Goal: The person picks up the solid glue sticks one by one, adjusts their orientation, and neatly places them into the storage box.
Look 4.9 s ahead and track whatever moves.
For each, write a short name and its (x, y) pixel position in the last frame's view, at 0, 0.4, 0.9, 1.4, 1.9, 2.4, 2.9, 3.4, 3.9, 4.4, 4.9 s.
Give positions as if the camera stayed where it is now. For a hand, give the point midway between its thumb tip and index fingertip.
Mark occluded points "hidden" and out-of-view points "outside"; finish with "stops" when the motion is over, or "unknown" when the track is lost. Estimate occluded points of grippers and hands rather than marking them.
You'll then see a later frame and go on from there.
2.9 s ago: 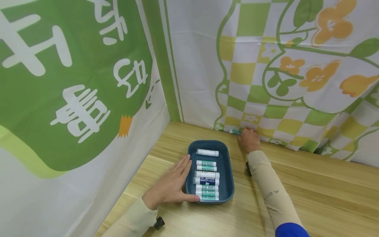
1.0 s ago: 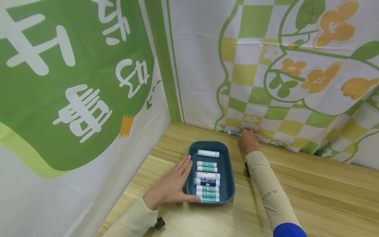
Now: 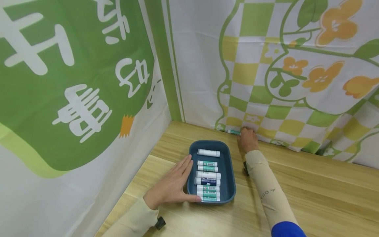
green and white glue stick: (235, 132) (235, 132) (235, 132) (234, 132) (232, 130) (232, 130) (234, 134) (236, 139) (238, 144) stops
right hand: (234, 135) (234, 135) (233, 134) (231, 136) (225, 133) (225, 132) (226, 136) (229, 139) (236, 146) stops

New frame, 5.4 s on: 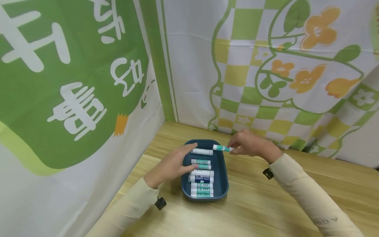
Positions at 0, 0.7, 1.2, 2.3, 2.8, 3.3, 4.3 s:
green and white glue stick: (223, 148) (210, 161) (204, 159) (207, 157) (205, 161) (205, 158) (200, 158)
left hand: (193, 155) (203, 161) (201, 160) (195, 160) (193, 161) (187, 164) (183, 175)
right hand: (223, 150) (211, 163) (205, 158) (208, 157) (206, 162) (205, 159) (199, 157)

